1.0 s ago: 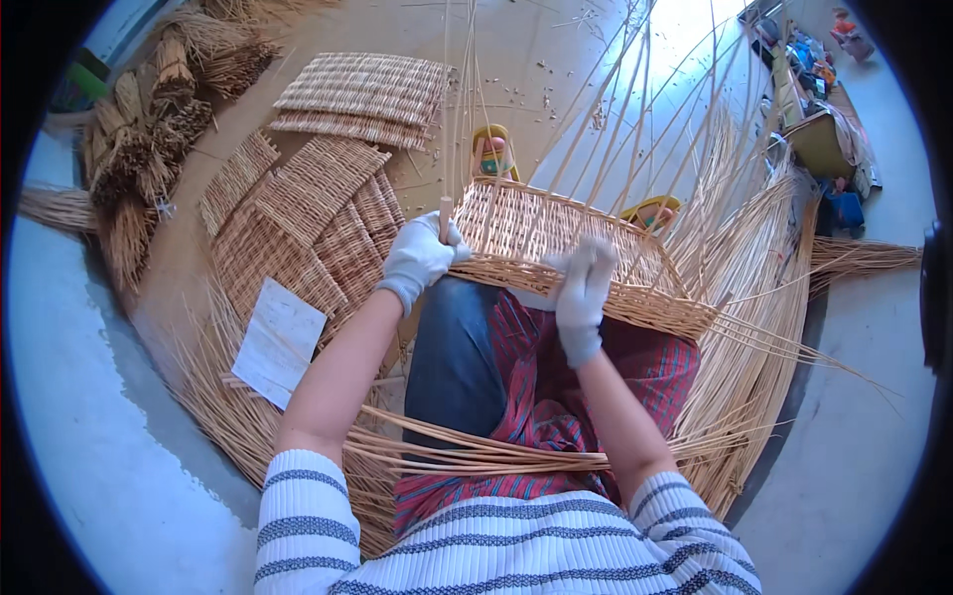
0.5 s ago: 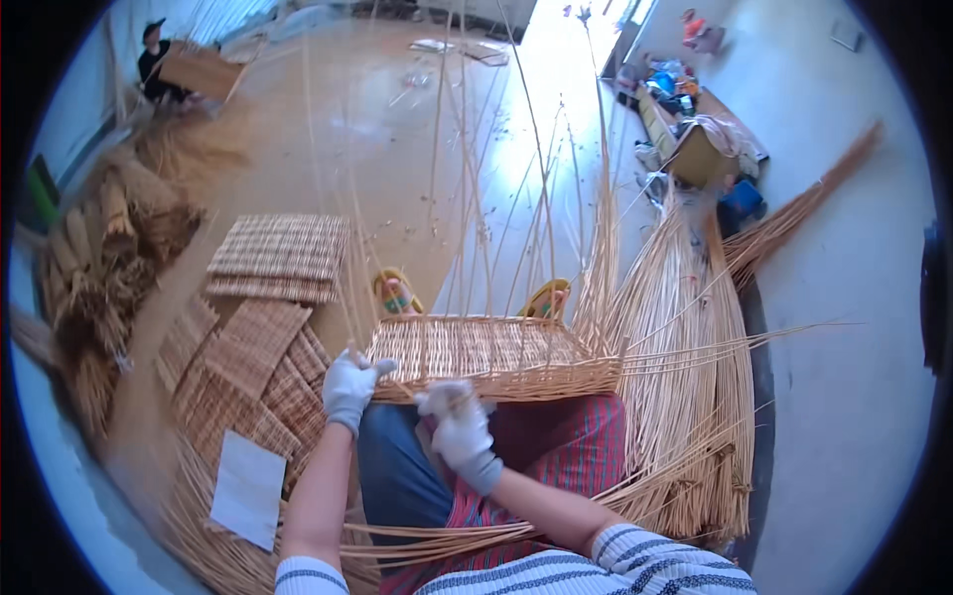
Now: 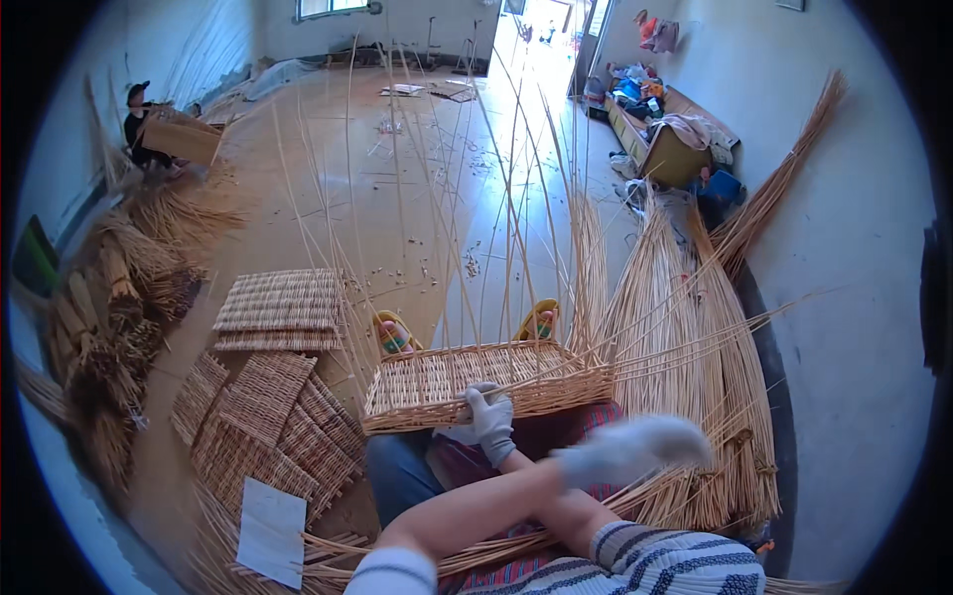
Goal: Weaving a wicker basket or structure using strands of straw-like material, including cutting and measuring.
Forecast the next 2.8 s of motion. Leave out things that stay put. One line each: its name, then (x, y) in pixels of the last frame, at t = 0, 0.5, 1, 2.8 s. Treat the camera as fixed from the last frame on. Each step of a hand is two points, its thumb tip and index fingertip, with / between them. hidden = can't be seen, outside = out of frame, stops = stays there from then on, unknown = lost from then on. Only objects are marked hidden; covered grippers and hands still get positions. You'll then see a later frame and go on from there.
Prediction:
left hand: (686, 464)/(701, 454) (747, 584)/(745, 587) (747, 592)/outside (432, 371)/(424, 377)
right hand: (470, 391)/(469, 389) (469, 390)/(467, 388) (464, 396)/(463, 396) (540, 375)/(546, 368)

